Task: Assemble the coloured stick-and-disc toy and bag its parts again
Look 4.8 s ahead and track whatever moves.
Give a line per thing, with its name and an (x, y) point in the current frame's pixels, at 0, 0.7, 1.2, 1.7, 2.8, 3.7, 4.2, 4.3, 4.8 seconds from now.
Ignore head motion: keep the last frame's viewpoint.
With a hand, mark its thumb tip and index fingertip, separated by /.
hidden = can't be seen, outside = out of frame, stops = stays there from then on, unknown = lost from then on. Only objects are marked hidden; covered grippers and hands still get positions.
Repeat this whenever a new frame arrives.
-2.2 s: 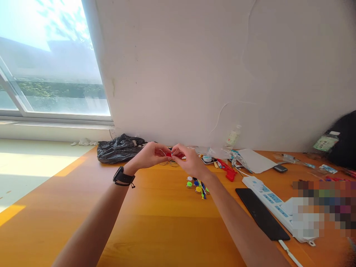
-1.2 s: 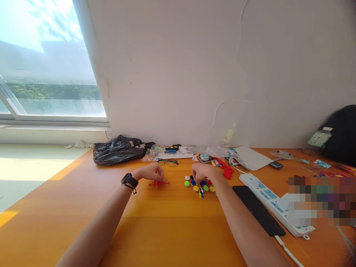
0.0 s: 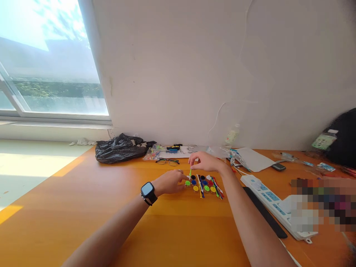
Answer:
green disc: (188, 183) (179, 165) (176, 150) (174, 147) (172, 150) (164, 165) (166, 174) (166, 173) (163, 157)
green stick: (190, 173) (188, 153) (180, 148) (174, 147) (173, 151) (164, 168) (167, 174) (167, 173) (162, 158)
left hand: (187, 187)/(190, 184) (182, 168)/(182, 165) (182, 155)/(183, 149) (179, 150)/(179, 147) (172, 150)/(174, 149) (165, 166)/(164, 167) (167, 174)/(164, 175) (168, 172)/(164, 173) (163, 155)/(161, 156)
right hand: (192, 168)/(192, 168) (188, 154)/(190, 154) (180, 150)/(177, 148) (180, 147)/(177, 146) (183, 144)/(178, 139) (191, 137)/(187, 161) (187, 141)/(184, 164) (184, 144)/(184, 164) (176, 149)/(172, 157)

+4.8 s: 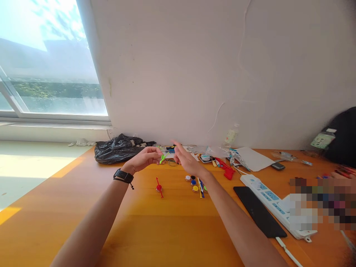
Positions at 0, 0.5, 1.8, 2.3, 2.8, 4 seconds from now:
green disc: (162, 157) (158, 170) (158, 159) (156, 158) (157, 159) (165, 175)
green stick: (162, 159) (158, 170) (158, 161) (156, 159) (156, 160) (165, 175)
left hand: (163, 155)/(160, 157) (159, 169)/(158, 170) (159, 158)/(158, 158) (157, 156)/(157, 156) (158, 156)/(158, 157) (166, 173)/(164, 176)
right hand: (175, 149)/(171, 157) (182, 143)/(178, 166) (171, 159)/(167, 154) (161, 188)/(160, 189) (168, 164)/(165, 162) (177, 149)/(185, 166)

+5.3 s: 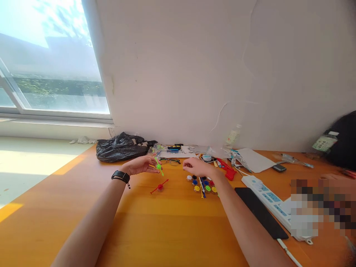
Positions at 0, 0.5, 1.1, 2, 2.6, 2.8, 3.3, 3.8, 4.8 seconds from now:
green disc: (159, 167) (155, 179) stops
green stick: (159, 168) (155, 180) stops
white disc: (189, 177) (189, 177) (189, 177) (187, 176) (175, 151) (174, 148) (178, 146) (178, 145) (179, 149)
white stick: (202, 187) (202, 187) (202, 188) (200, 184) (187, 143) (193, 139) (178, 144) (179, 146) (178, 153)
left hand: (157, 162)/(160, 164) (158, 181)/(153, 178) (162, 187)/(159, 178) (169, 169)/(166, 168) (182, 156)/(180, 155) (182, 153)/(180, 147) (185, 154)/(183, 145) (182, 149)/(182, 144) (180, 151)/(183, 147)
right hand: (184, 170)/(186, 171) (202, 182)/(202, 178) (200, 183)/(200, 178) (186, 177)/(188, 175) (184, 143)/(181, 150) (192, 137)/(188, 143) (184, 146)/(176, 142) (182, 147)/(182, 149) (189, 143)/(183, 144)

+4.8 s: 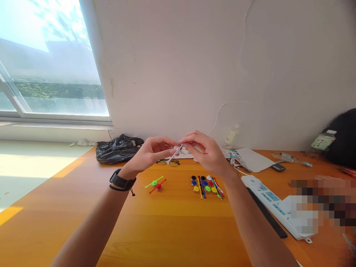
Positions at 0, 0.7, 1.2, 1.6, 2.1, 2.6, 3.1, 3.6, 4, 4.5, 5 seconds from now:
white disc: (176, 150) (182, 192) (192, 193) (201, 194) (176, 191) (168, 198) (165, 192) (163, 187) (163, 186) stops
white stick: (175, 154) (181, 192) (181, 192) (205, 198) (175, 191) (167, 200) (165, 192) (163, 186) stops
blue disc: (194, 182) (194, 182) (194, 182) (194, 182) (194, 182) (194, 182) (194, 182) (194, 182) (194, 182) (191, 185) (180, 197)
blue stick: (202, 187) (202, 187) (202, 187) (202, 187) (202, 187) (202, 187) (204, 189) (204, 189) (204, 189) (200, 169) (195, 180)
left hand: (177, 152)/(180, 147) (175, 182)/(174, 183) (193, 203)/(191, 196) (200, 197)/(201, 193) (174, 190)/(170, 193) (169, 203)/(169, 197) (164, 193)/(165, 194) (165, 186)/(167, 186) (190, 186)/(195, 184) (191, 188)/(191, 188) (183, 201)/(182, 198)
right hand: (186, 144)/(180, 145) (184, 174)/(181, 174) (200, 179)/(198, 178) (203, 179)/(202, 177) (202, 181)/(203, 178) (202, 183)/(202, 178) (202, 184)/(201, 179) (201, 183)/(200, 179) (199, 182)/(199, 179) (191, 160)/(193, 161) (192, 182)/(189, 178)

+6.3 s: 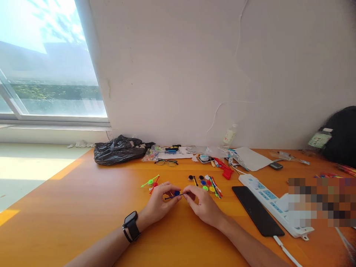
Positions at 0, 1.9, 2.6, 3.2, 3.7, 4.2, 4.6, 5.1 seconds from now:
blue disc: (177, 194) hidden (160, 184) stops
blue stick: (176, 195) (165, 182) (161, 183) stops
black disc: (191, 177) (191, 177) (191, 177) (188, 179) (175, 192) (173, 191) (178, 194) (179, 194)
black stick: (196, 181) (195, 177) (194, 175) (193, 178) (181, 191) (181, 191) (176, 196) (177, 195)
left hand: (181, 196)/(182, 192) (164, 182)/(167, 180) (179, 204)/(185, 200) (177, 202)/(183, 192) (175, 196)/(177, 195) (174, 194)/(176, 193) (180, 197)/(181, 195) (179, 196)/(181, 196)
right hand: (185, 195)/(182, 197) (198, 178)/(196, 180) (202, 175)/(199, 178) (201, 179)/(195, 180) (190, 190)/(184, 193) (187, 189)/(186, 192) (183, 194)/(181, 197) (184, 193)/(182, 195)

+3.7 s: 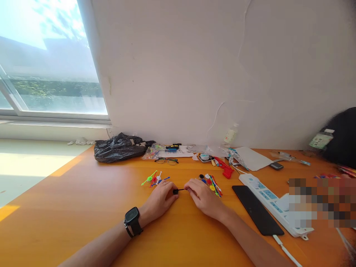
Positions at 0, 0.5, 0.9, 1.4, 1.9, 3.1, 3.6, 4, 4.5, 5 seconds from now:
black disc: (175, 191) (174, 190) (178, 193) (179, 193) (179, 195) hidden hidden (167, 186) stops
black stick: (181, 190) (182, 190) (177, 195) (178, 194) (183, 197) (172, 187) (170, 184) (169, 185) (170, 186) (171, 187)
yellow stick: (198, 188) (198, 188) (198, 188) (198, 188) hidden (192, 182) (192, 180) (190, 187) (188, 184) (186, 185)
left hand: (176, 195)/(177, 194) (175, 193)/(176, 191) (180, 196)/(182, 194) (180, 195)/(182, 195) (180, 197)/(182, 197) (172, 188)/(170, 182) (171, 184)/(172, 181) (171, 187)/(172, 183) (172, 188)/(174, 184) (173, 189)/(175, 184)
right hand: (190, 189)/(185, 192) (187, 188)/(187, 191) (184, 193)/(182, 196) (184, 192)/(182, 194) (191, 185)/(187, 186) (197, 179)/(195, 181) (198, 179)/(195, 182) (194, 183)/(192, 184) (194, 184)/(193, 187) (192, 190)/(193, 194)

